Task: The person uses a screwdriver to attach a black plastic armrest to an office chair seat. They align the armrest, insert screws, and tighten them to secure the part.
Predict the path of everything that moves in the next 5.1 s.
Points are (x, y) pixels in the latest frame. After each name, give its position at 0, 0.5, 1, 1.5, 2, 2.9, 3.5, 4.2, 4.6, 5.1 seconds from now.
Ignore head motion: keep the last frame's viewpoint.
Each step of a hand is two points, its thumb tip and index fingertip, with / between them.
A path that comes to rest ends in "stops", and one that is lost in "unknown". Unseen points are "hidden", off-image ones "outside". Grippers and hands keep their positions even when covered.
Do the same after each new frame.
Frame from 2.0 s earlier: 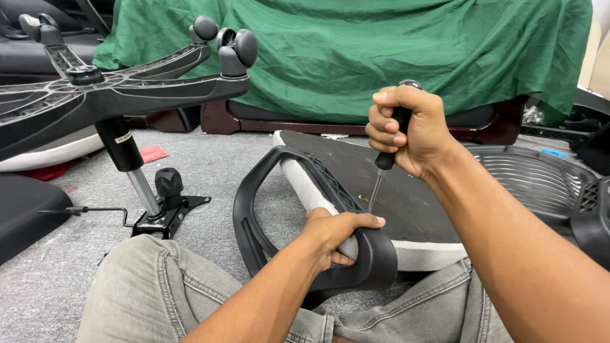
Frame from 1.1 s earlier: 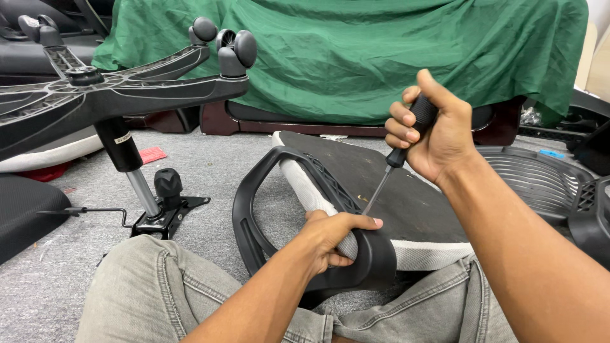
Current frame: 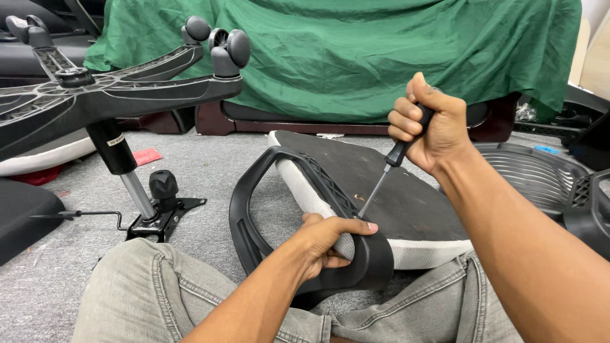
black-handled screwdriver: (396, 154) (388, 153) (389, 156) (384, 153) (391, 158) (391, 164) (400, 160) (389, 160) (389, 162) (397, 157)
left hand: (371, 227)/(334, 230) (370, 230)/(327, 227) (370, 228)/(325, 226) (371, 228)/(328, 226) (371, 229)/(321, 224) (371, 234)/(318, 226) (370, 231)/(311, 224) (371, 235)/(318, 227) (371, 233)/(323, 227) (367, 225)/(311, 225)
right hand: (420, 70)/(418, 96) (394, 70)/(409, 98) (394, 80)/(417, 103) (385, 81)/(411, 100) (405, 85)/(428, 106) (408, 92)/(413, 106) (420, 97)/(428, 111) (394, 88)/(412, 110) (403, 92)/(409, 106) (400, 95)/(412, 106)

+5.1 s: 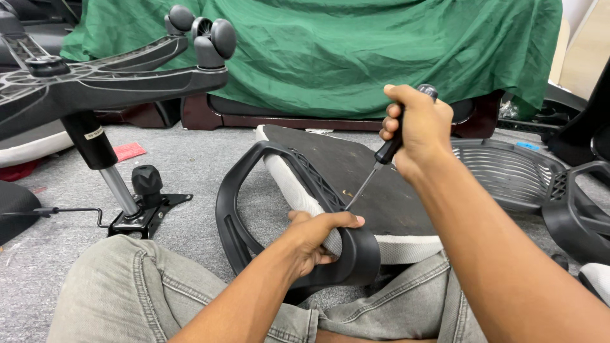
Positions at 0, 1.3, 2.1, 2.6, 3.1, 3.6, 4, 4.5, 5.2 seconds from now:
black-handled screwdriver: (387, 152) (417, 196) (406, 205) (368, 211) (313, 226) (347, 219) (393, 192) (464, 183) (556, 191)
chair seat with white edge and dark underside: (362, 189) (356, 186) (324, 175) (304, 167) (276, 168) (274, 168) (272, 167) (270, 176) (270, 176)
black plastic armrest with tab: (307, 181) (309, 183) (255, 171) (238, 134) (193, 139) stops
black plastic loop armrest: (579, 210) (579, 210) (579, 210) (579, 210) (579, 210) (579, 210) (579, 210) (579, 210) (589, 177)
left hand: (357, 220)/(301, 220) (348, 206)/(334, 216) (258, 171)/(253, 168) (256, 164)/(234, 144) (307, 219)/(295, 189) (309, 230)/(300, 199) (320, 231)/(314, 202) (373, 213)/(359, 192) (435, 200)/(420, 186)
right hand: (390, 88)/(402, 99) (423, 210)/(431, 206) (409, 216)/(415, 220) (369, 224)/(372, 230) (311, 241)/(313, 245) (349, 230)/(354, 233) (390, 200)/(393, 205) (469, 195)/(472, 196) (547, 205)/(565, 196)

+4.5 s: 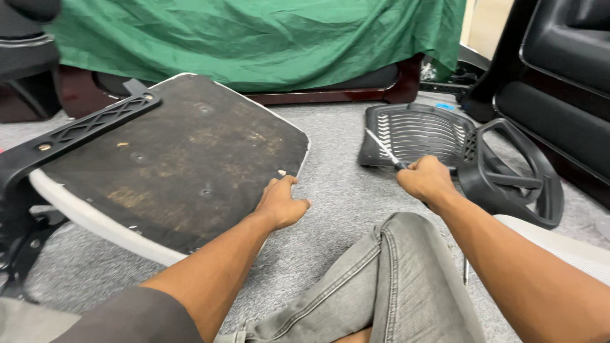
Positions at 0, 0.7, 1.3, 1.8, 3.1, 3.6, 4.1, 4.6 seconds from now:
black-handled screwdriver: (398, 164) (478, 165) (468, 163) (474, 159) (478, 108) (369, 117) (303, 167) (278, 198)
black plastic loop armrest: (510, 173) (507, 153) (506, 150) (502, 163) (477, 155) (368, 151) (323, 183) (322, 188)
left hand: (308, 205)/(294, 181) (371, 184)/(357, 169) (399, 171)/(385, 158) (385, 179)/(371, 169) (315, 191)/(302, 178) (272, 202)/(260, 191) (240, 214)/(229, 203) (243, 218)/(232, 208)
right hand: (403, 177)/(406, 177) (471, 179)/(485, 169) (454, 175)/(476, 180) (452, 168)/(488, 177) (442, 117)/(485, 136) (337, 124)/(371, 139) (281, 179)/(309, 186) (260, 207)/(285, 218)

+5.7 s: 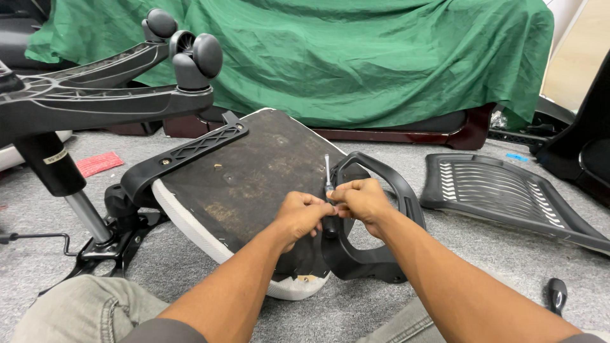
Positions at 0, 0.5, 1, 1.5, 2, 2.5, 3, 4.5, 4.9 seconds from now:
black-handled screwdriver: (330, 195) (313, 189) (319, 186) stops
left hand: (336, 208)/(329, 214) (320, 198)/(312, 208) (319, 198)/(310, 202) (319, 193)/(312, 196) (326, 186)/(319, 188) (346, 183)/(345, 181) (394, 201)/(393, 201) (408, 218)/(404, 218) (400, 201)/(398, 202)
right hand: (329, 193)/(333, 195) (354, 193)/(354, 193) (363, 199)/(362, 198) (370, 202)/(366, 203) (378, 200)/(376, 200) (414, 202)/(412, 204) (472, 219)/(469, 220) (483, 278)/(488, 276) (483, 258)/(483, 260)

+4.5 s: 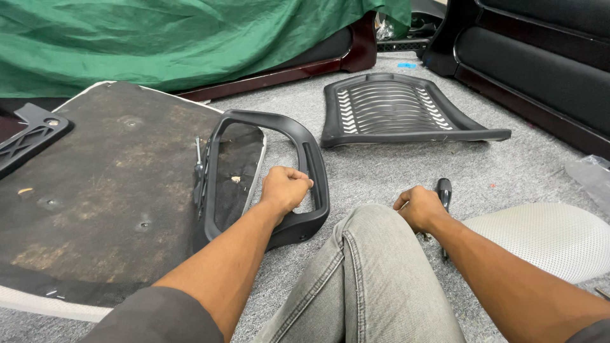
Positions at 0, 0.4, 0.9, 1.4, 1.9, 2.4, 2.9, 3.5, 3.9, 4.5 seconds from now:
black-handled screwdriver: (199, 173) (199, 173) (199, 173) (199, 173) (199, 173) (199, 173) (199, 173) (192, 175) (186, 180) (191, 184)
black plastic loop armrest: (262, 181) (262, 181) (262, 181) (262, 181) (262, 181) (262, 181) (262, 181) (258, 187) (262, 187) (271, 196)
small brass screw: hidden hidden hidden (304, 174) (269, 176) hidden hidden hidden hidden hidden
left hand: (310, 183)/(307, 184) (294, 169)/(293, 170) (250, 163)/(253, 164) (200, 167)/(202, 170) (171, 177)/(175, 178) (177, 180)/(180, 183) (188, 184)/(190, 186) (201, 195)/(187, 185) (205, 203)/(184, 199) (194, 204)/(189, 215)
right hand: (393, 217)/(398, 213) (390, 199)/(392, 200) (357, 184)/(359, 185) (303, 178)/(307, 176) (266, 182)/(268, 176) (242, 175)/(245, 181) (230, 154)/(234, 175) (213, 170)/(215, 182) (219, 177)/(221, 187) (231, 186)/(229, 194)

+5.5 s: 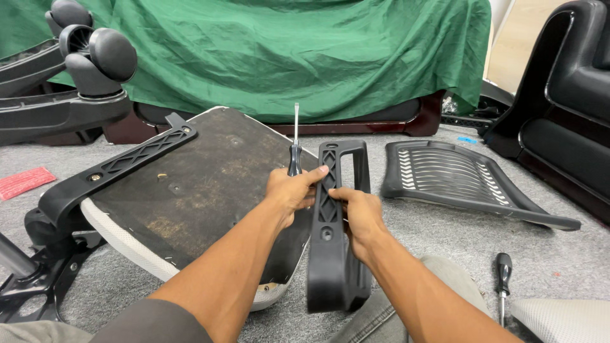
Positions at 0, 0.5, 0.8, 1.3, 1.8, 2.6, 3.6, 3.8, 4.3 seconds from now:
black-handled screwdriver: (295, 152) (301, 150) (305, 148) (311, 150) (313, 150) (319, 149) (268, 195) (246, 194) (289, 218)
black plastic loop armrest: (337, 224) (328, 232) (329, 231) (335, 234) (336, 232) (343, 232) (351, 231) stops
small brass screw: hidden hidden (367, 144) (354, 144) (346, 147) (351, 149) hidden hidden hidden
left hand: (323, 171)/(312, 179) (330, 179)/(315, 175) (334, 180)/(320, 178) (337, 181)/(322, 181) (337, 184)/(325, 182) (345, 182)/(332, 185) (270, 202)/(271, 213) (248, 205)/(249, 217) (292, 233)/(287, 238)
right hand: (332, 190)/(328, 196) (363, 169)/(355, 170) (366, 146)/(364, 147) (355, 138)/(355, 142) (349, 141)/(350, 148) (364, 140)/(395, 140) (362, 145)/(356, 153) (363, 143)/(360, 152) (366, 141)/(363, 153)

